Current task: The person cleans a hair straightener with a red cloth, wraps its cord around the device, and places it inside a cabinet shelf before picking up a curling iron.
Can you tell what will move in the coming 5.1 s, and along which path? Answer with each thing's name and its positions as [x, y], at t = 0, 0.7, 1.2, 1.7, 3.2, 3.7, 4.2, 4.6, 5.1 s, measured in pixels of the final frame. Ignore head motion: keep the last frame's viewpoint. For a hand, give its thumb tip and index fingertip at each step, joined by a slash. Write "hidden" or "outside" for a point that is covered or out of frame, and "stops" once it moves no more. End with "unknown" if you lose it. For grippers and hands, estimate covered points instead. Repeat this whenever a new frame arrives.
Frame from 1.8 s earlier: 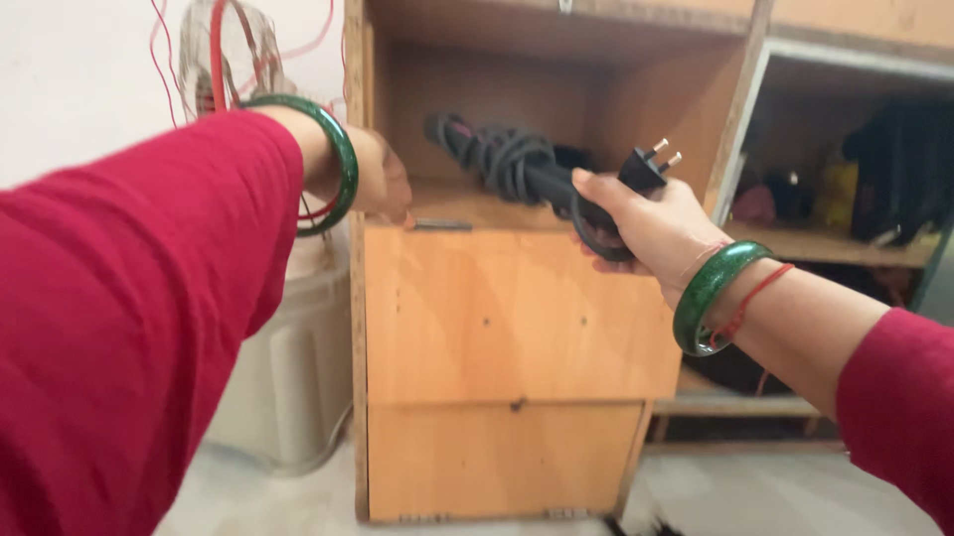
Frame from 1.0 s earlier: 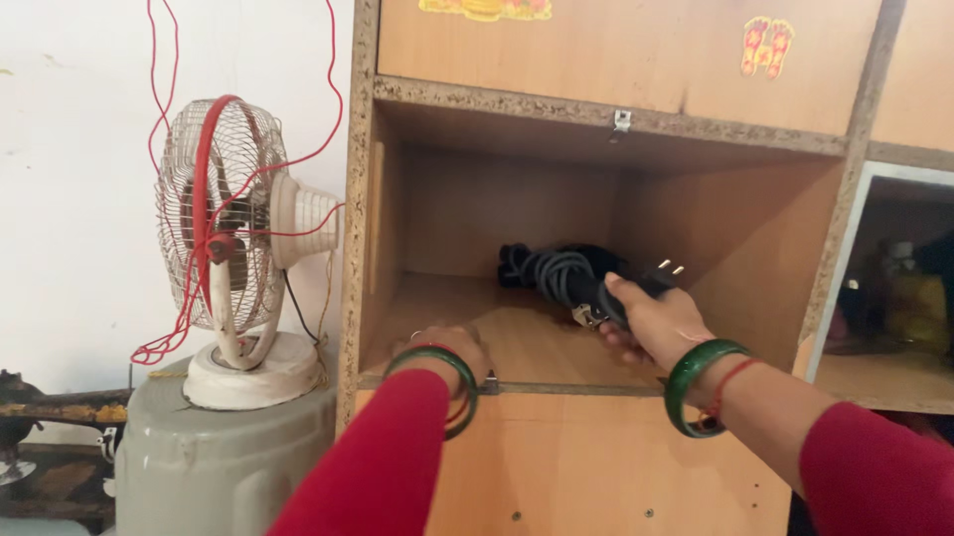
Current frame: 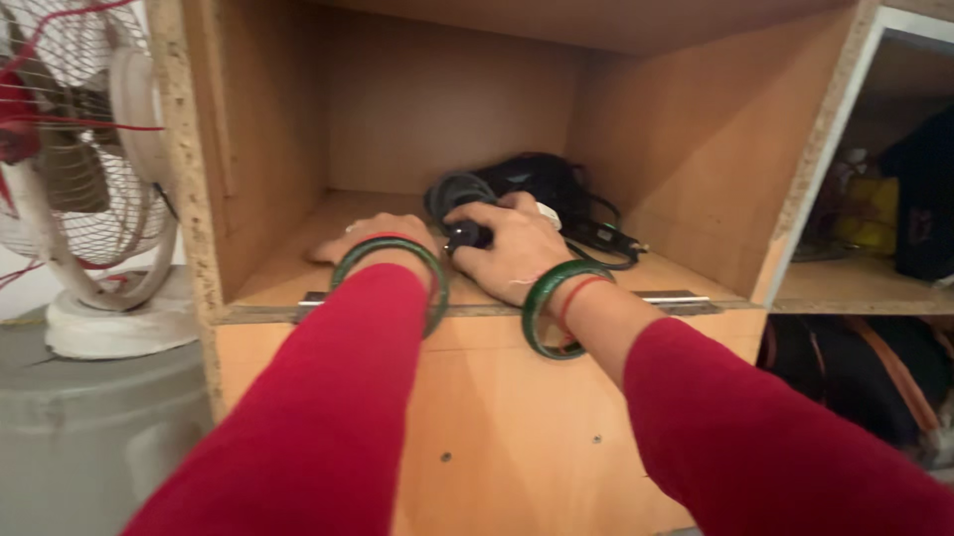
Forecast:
black hair straightener with wrapped cord: [464, 205] [463, 198] [481, 181] [580, 145] [575, 188] [573, 188] [570, 192] [576, 193] [584, 198]
left hand: [429, 253]/[405, 242] [444, 241]/[455, 222] [458, 215]/[459, 210] [536, 269]/[502, 238] [530, 253]/[505, 241] [551, 271]/[572, 230] [536, 266]/[545, 246] [554, 267]/[565, 240] [563, 271]/[552, 249]
right hand: [454, 259]/[450, 215] [467, 260]/[472, 237] [478, 231]/[498, 222] [580, 187]/[602, 177] [594, 234]/[633, 181] [602, 227]/[610, 204] [603, 220]/[609, 209] [588, 236]/[595, 241] [604, 272]/[608, 261]

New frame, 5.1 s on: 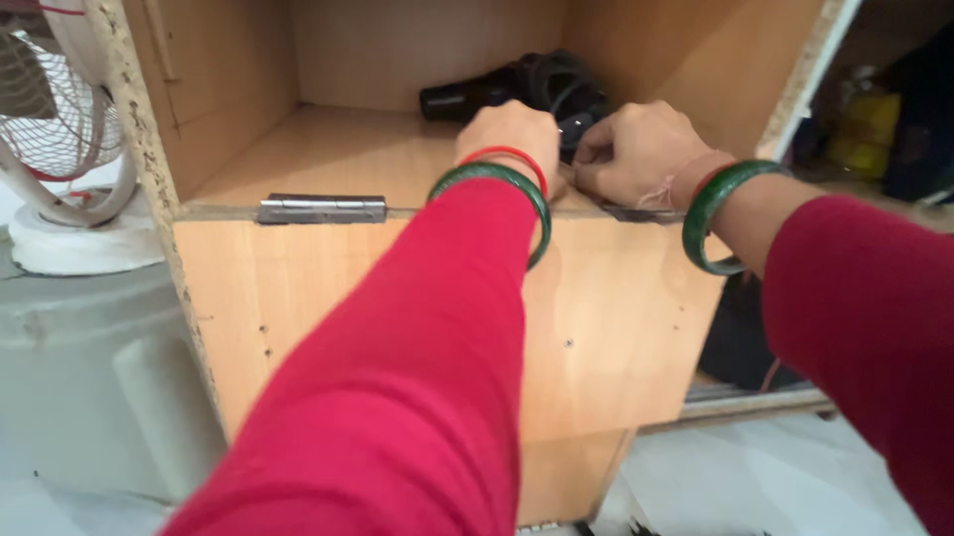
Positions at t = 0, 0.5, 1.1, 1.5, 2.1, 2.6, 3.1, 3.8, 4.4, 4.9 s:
left hand: [541, 173]/[531, 151] [569, 254]/[588, 197] outside/[646, 526] outside outside outside outside outside outside outside
right hand: [583, 175]/[588, 165] [630, 242]/[615, 229] outside/[656, 528] outside outside outside outside outside outside outside

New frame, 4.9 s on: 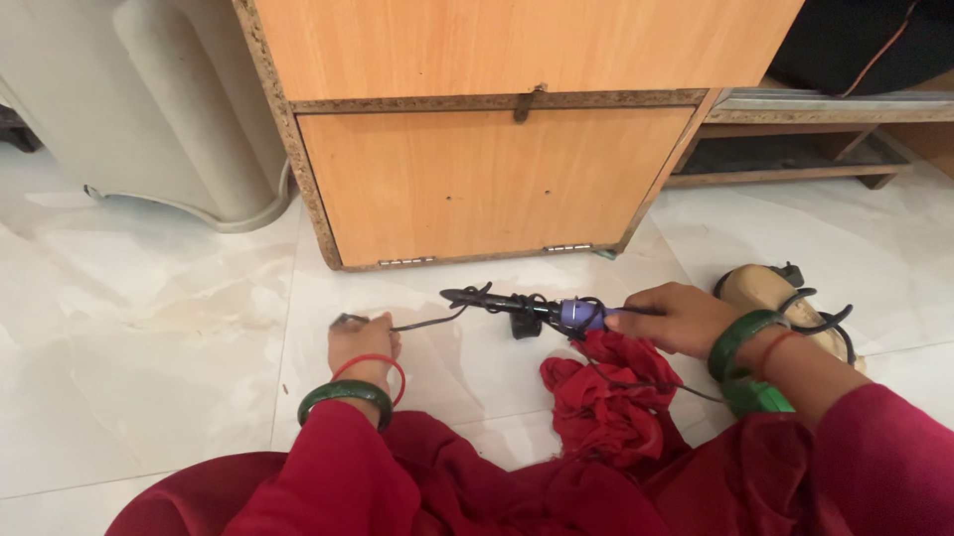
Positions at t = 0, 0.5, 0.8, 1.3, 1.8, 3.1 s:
purple and black curling iron: [566, 313] [559, 315] [521, 322] [501, 346] [478, 282] [497, 321]
black power adapter with thin cord: [525, 323] [500, 345] [512, 353] [492, 357] [585, 304] [679, 315]
left hand: [388, 310]/[374, 315] [432, 293]/[449, 290] [428, 287]/[451, 304] [423, 296]/[439, 312] [371, 282]/[401, 294] [406, 296]/[428, 311]
right hand: [611, 321]/[643, 341] [606, 329]/[624, 346] [591, 316]/[599, 295] [585, 298]/[582, 317] [693, 298]/[718, 292] [587, 323]/[587, 284]

